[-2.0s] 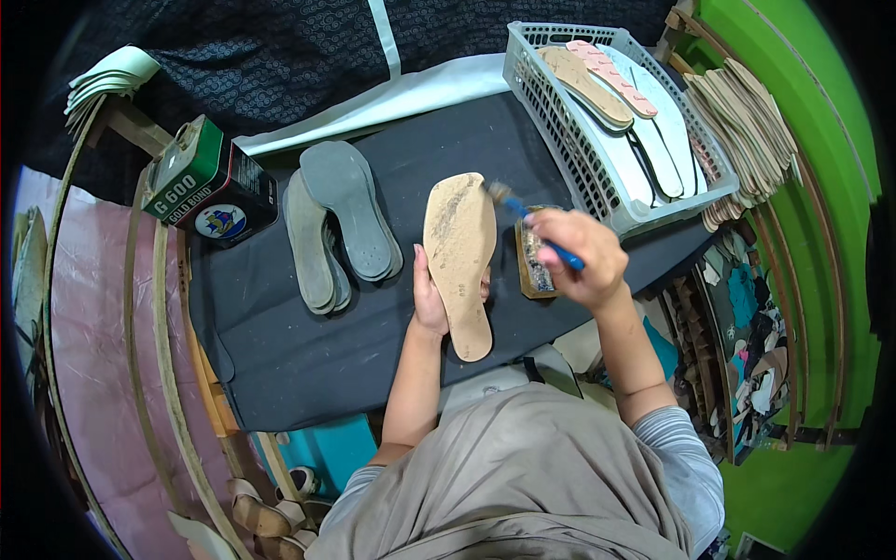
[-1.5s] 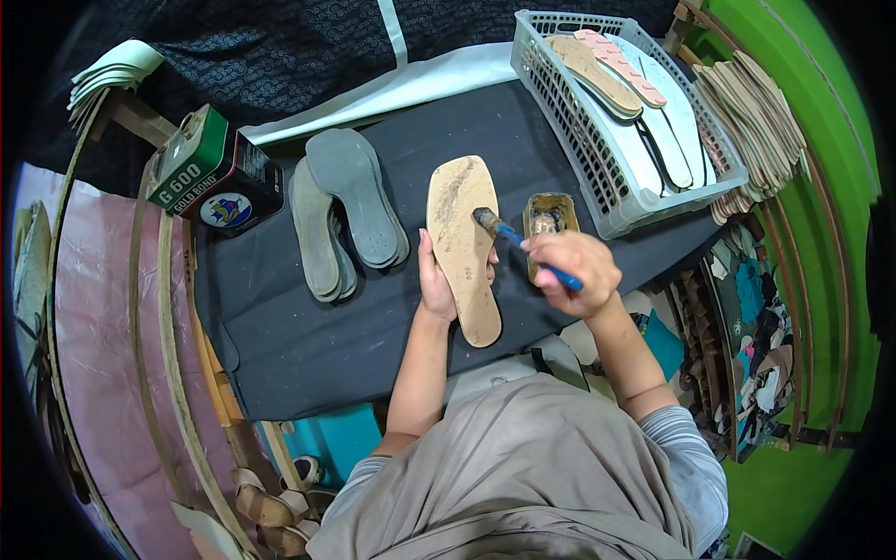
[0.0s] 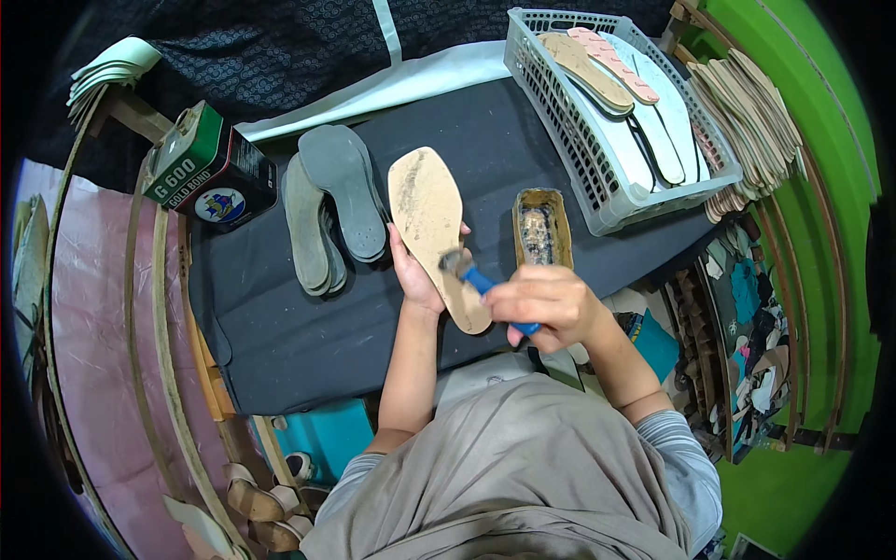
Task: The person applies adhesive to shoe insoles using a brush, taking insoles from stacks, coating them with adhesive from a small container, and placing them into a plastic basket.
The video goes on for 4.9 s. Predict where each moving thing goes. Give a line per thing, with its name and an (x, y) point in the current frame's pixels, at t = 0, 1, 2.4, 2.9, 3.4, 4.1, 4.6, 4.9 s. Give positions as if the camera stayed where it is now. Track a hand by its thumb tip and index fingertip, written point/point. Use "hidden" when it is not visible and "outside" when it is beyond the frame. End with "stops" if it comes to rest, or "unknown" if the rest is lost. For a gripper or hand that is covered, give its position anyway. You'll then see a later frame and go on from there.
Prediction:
blue-handled glue brush: (489, 291) (562, 245) (542, 257) stops
tan insole with dark smudges: (437, 238) (446, 241) (634, 60) (642, 66) stops
tan printed insole: hidden hidden (739, 117) (739, 117) (732, 108) (687, 73) (455, 215) (409, 201)
left hand: (385, 225)/(441, 205) (397, 226)/(462, 216) (406, 253)/(422, 217) (411, 272)/(419, 234) (426, 258)/(435, 227) (444, 262)/(452, 229) (443, 266)/(477, 179) (364, 221)/(431, 183)
right hand: (513, 321)/(502, 312) (573, 255)/(564, 238) (638, 80)/(648, 67) (673, 83)/(682, 68) (748, 136)/(762, 124) (721, 149)/(743, 120) (543, 277)/(547, 208) (570, 310)/(561, 248)

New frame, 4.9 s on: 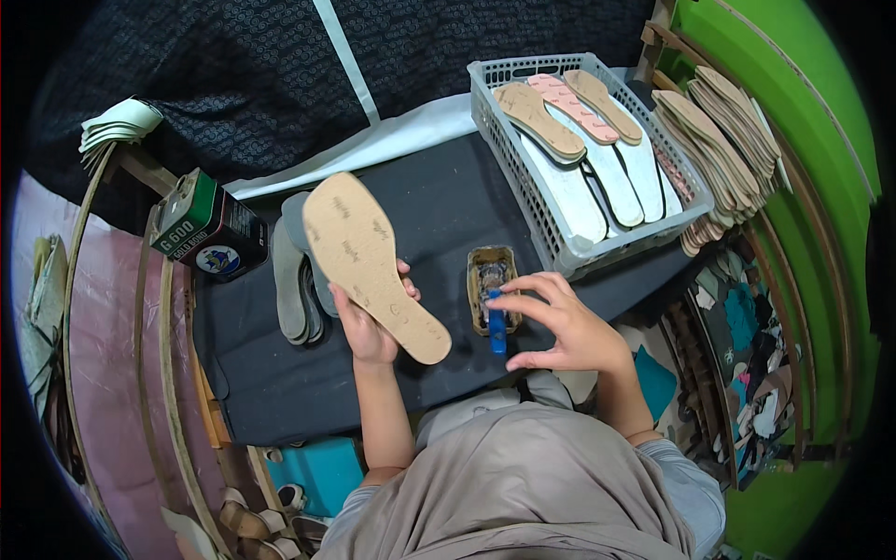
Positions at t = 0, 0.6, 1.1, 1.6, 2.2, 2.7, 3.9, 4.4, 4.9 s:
blue-handled glue brush: (496, 311) (514, 283) (510, 284) (518, 292) (430, 325) (425, 300) (442, 291) (457, 278) (425, 340)
tan printed insole: (368, 266) (407, 272) (409, 274) (403, 275) (418, 279) (427, 282) (414, 282) (410, 280) (396, 274)
left hand: (325, 286)/(382, 251) (366, 267)/(420, 260) (365, 272)/(422, 263) (360, 274)/(416, 264) (368, 281)/(419, 268) (378, 284)/(430, 273) (368, 283)/(419, 274) (370, 285)/(423, 276) (356, 283)/(403, 264)
right hand: (510, 364)/(495, 308) (514, 297)/(513, 282) (502, 284)/(507, 277) (510, 289)/(517, 282) (415, 340)/(416, 319) (415, 311)/(405, 289) (427, 317)/(420, 297) (436, 307)/(435, 285) (415, 352)/(410, 330)

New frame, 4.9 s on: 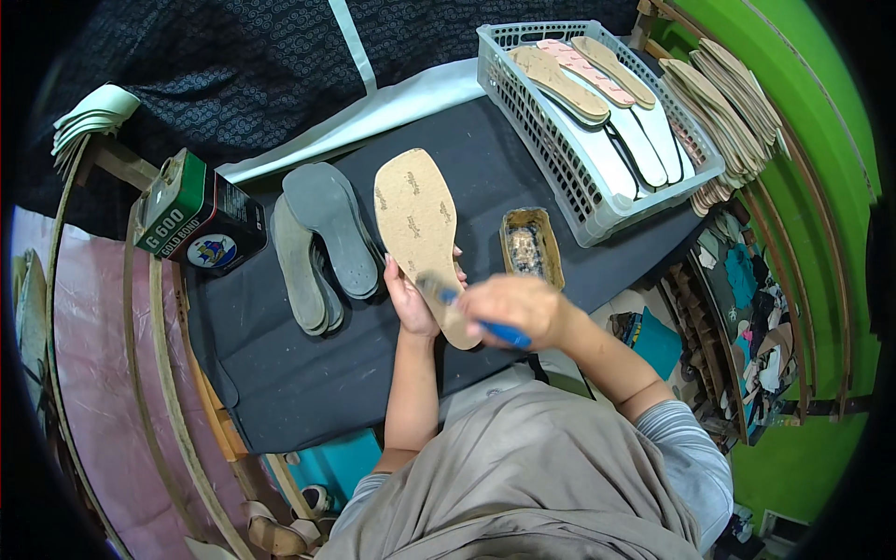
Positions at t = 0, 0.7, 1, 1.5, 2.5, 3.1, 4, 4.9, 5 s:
blue-handled glue brush: (473, 311) (476, 344) (484, 347) (512, 319) (529, 277) stops
tan printed insole: (423, 244) (397, 245) (388, 246) (384, 250) (396, 246) (586, 83) (595, 115) stops
tan printed insole: (713, 111) (713, 111) (713, 111) (713, 111) (713, 111) (713, 111) (713, 111) (702, 73) (637, 76)
left hand: (380, 257)/(432, 231) (360, 265)/(406, 227) (353, 267)/(397, 229) (349, 267)/(395, 231) (351, 264)/(401, 222) (433, 253)/(425, 207) (464, 276)/(454, 238) (420, 273)/(428, 245) (416, 265)/(425, 239)
right hand: (467, 325)/(468, 301) (476, 358)/(473, 337) (483, 367)/(480, 346) (500, 340)/(503, 319) (549, 282)/(535, 261) (605, 183)/(635, 134) (669, 144)/(678, 118) (731, 130)/(746, 115) (697, 143)/(712, 113)

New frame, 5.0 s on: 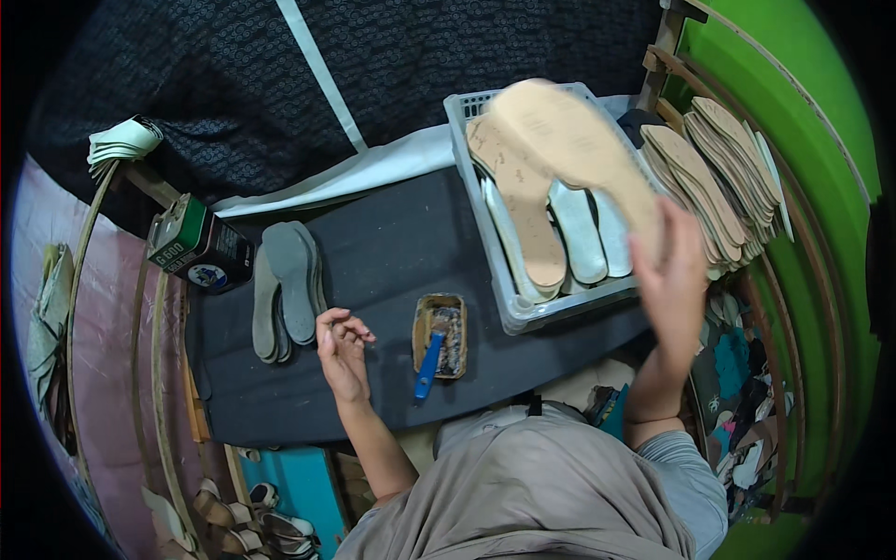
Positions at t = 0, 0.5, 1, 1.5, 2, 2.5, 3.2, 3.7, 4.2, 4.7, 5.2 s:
blue-handled glue brush: (431, 356) (431, 356) (432, 353) (447, 317) (451, 329) (375, 367) (376, 324) (358, 369) (399, 337) (347, 382) (376, 348)
tan printed insole: (581, 157) (350, 307) (361, 310) (356, 316) (356, 317) (384, 331) (395, 337) (401, 340) (399, 337) (387, 327) (374, 326)
left hand: (326, 332)/(345, 310) (306, 310)/(334, 261) (313, 289)/(368, 273) (310, 292)/(365, 278) (310, 292)/(366, 280) (333, 308)/(401, 307) (346, 322)/(413, 324) (348, 320)/(417, 321) (345, 315)/(412, 311) (336, 307)/(398, 295) (318, 310)/(377, 287)
right hand: (635, 240)/(664, 201) (391, 360)/(398, 308) (451, 383)/(436, 356) (452, 324)/(453, 311) (452, 326)/(457, 318) (377, 381)/(388, 366) (360, 348)/(357, 334) (357, 374)/(359, 361) (388, 346)/(394, 338) (357, 386)/(355, 374) (367, 366)/(369, 355)

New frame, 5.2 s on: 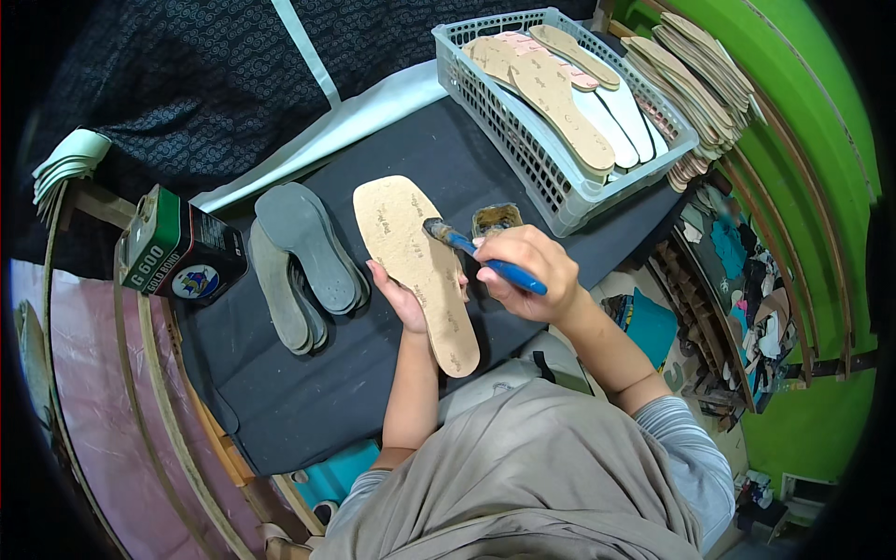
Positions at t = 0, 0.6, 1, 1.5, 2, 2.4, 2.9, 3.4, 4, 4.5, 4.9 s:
blue-handled glue brush: (484, 256) (475, 294) (477, 346) (494, 322) (512, 321) (495, 317) (452, 268) (481, 198) (484, 284) (512, 221) (482, 260)
tan printed insole: (416, 269) (386, 269) (390, 270) (376, 272) (376, 274) (403, 267) (434, 269) (448, 272) (437, 269) (445, 268) (415, 267)
left hand: (356, 264)/(417, 218) (332, 279)/(377, 220) (337, 278)/(384, 220) (327, 287)/(366, 224) (326, 296)/(362, 233) (342, 278)/(403, 223) (376, 256)/(439, 227) (389, 253)/(452, 225) (372, 253)/(436, 215) (382, 261)/(445, 225) (358, 261)/(417, 222)
right hand: (468, 287)/(476, 267) (466, 332)/(469, 306) (476, 356)/(476, 340) (490, 349)/(491, 331) (503, 338)/(507, 324) (486, 330)/(490, 312) (443, 288)/(442, 266) (463, 223)/(470, 195) (482, 309)/(476, 283) (505, 242)/(513, 220) (485, 283)/(481, 263)

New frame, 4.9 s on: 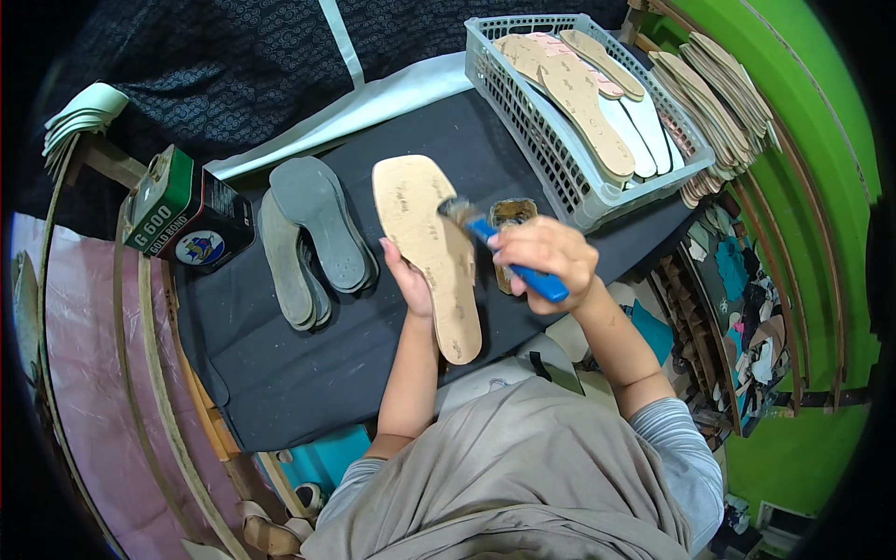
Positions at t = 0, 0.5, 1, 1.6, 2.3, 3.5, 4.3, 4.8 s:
blue-handled glue brush: (503, 249) (547, 326) (532, 259) stops
tan printed insole: (430, 252) (389, 252) (399, 249) (465, 192) (620, 99) stops
tan printed insole: (700, 99) (700, 99) (700, 99) (700, 99) (700, 99) (700, 99) (698, 66) (432, 261)
left hand: (371, 241)/(435, 208) (333, 259)/(378, 202) (340, 254)/(386, 199) (442, 228)/(400, 189) (407, 256)/(384, 230) (454, 304)/(441, 273) (446, 316)/(436, 283) (406, 296)/(426, 209)
right hand: (502, 273)/(502, 252) (550, 336)/(545, 326) (549, 268)/(526, 255) (508, 295)/(526, 187) (616, 143)/(640, 110) (642, 135)/(656, 106) (722, 116)/(731, 106) (533, 283)/(517, 220)

